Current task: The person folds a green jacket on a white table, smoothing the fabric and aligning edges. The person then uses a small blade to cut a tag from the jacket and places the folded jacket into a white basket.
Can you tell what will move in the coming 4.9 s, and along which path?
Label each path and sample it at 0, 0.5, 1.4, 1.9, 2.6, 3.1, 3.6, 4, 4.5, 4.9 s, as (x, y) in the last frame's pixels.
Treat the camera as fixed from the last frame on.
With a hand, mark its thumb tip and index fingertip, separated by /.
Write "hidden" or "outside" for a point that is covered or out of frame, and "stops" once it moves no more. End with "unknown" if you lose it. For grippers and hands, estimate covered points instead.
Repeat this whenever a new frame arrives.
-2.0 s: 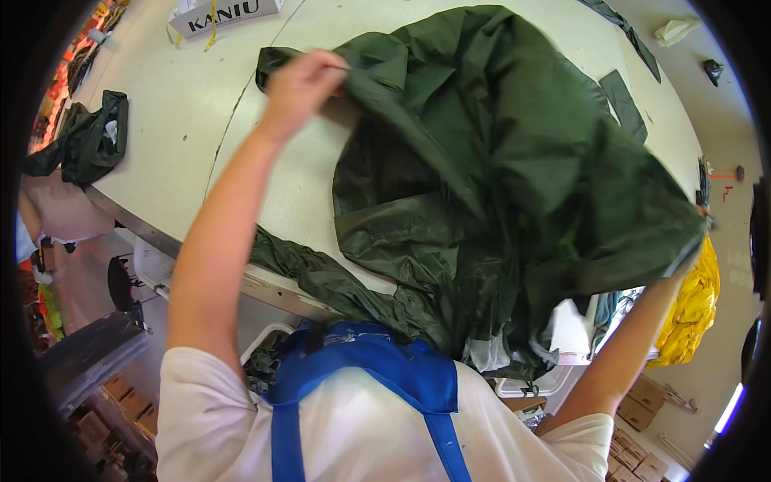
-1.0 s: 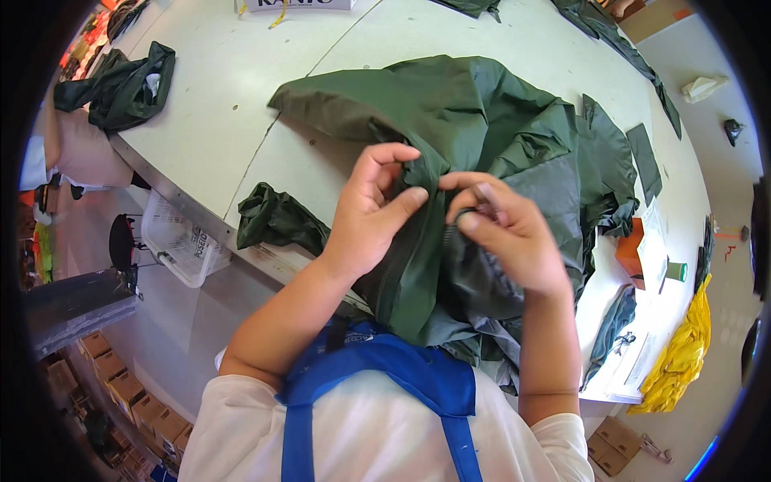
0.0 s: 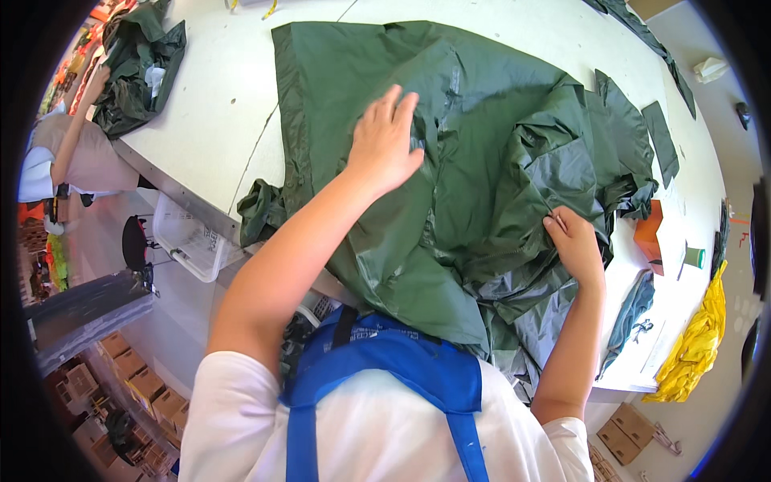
green jacket: (452, 181) (481, 188) (491, 198) (496, 192) (497, 190) (492, 203) (492, 207) (463, 217) (471, 204) (466, 214)
small thread snips: (558, 221) (511, 202) (482, 227) (465, 210) (467, 209) (600, 232) (566, 243) (651, 251) (485, 275) (469, 255)
left hand: (409, 134)/(404, 103) (427, 132)/(434, 134) (439, 191)/(443, 158) (442, 194)/(447, 159) (448, 197)/(452, 160) (418, 142)/(417, 99) (517, 268)/(526, 249) (346, 226)/(342, 216) (391, 227)/(397, 222) (364, 214)/(363, 198)
right hand: (551, 222)/(557, 224) (504, 204)/(516, 182) (471, 231)/(478, 210) (453, 223)/(476, 196) (462, 221)/(482, 197) (584, 224)/(575, 212) (549, 247)/(547, 233) (622, 262)/(614, 257) (472, 291)/(463, 281) (459, 265)/(453, 257)

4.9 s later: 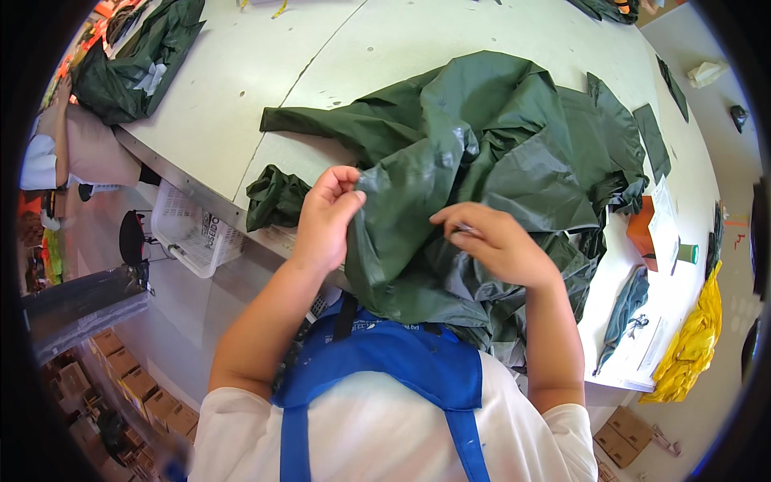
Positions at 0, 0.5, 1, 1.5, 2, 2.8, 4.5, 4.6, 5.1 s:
green jacket: (464, 193) (462, 193) (460, 195) (463, 199) (463, 196) (469, 176) (466, 167) (466, 168) (469, 173)
small thread snips: (467, 230) (486, 228) (478, 239) (481, 245) (559, 232) (483, 214) (515, 214) (515, 215) (511, 220)
left hand: (367, 194)/(367, 180) (424, 235)/(427, 210) (435, 261)/(450, 237) (436, 190)/(402, 129) (430, 129)/(422, 79) (447, 218)/(446, 171) (462, 218)/(460, 206) (461, 215)/(460, 204) (462, 215)/(466, 205)
right hand: (459, 239)/(452, 232) (460, 244)/(455, 238) (463, 254)/(455, 240) (464, 258)/(457, 253) (528, 247)/(522, 239) (454, 221)/(473, 206) (475, 217)/(475, 217) (475, 217)/(475, 217) (474, 225)/(484, 235)

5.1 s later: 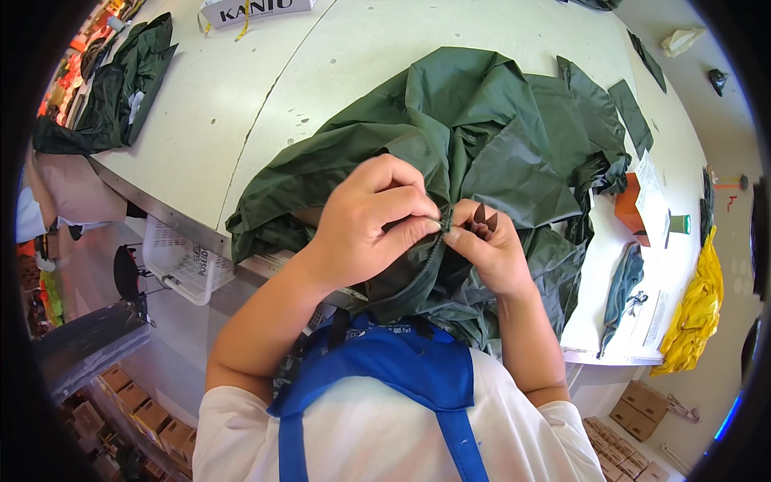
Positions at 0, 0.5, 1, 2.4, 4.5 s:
green jacket: (434, 181) (432, 183) (435, 181) (460, 220) (521, 200)
small thread snips: (483, 223) (495, 210) (482, 232) hidden (548, 350)
left hand: (430, 225)/(432, 215) (425, 238)/(428, 233) (433, 239)/(437, 232) (283, 181)/(290, 140) unknown
right hand: (445, 232)/(457, 241) (468, 236)/(455, 208) (461, 246)/(470, 237) (569, 279)/(569, 285) (547, 352)/(545, 355)

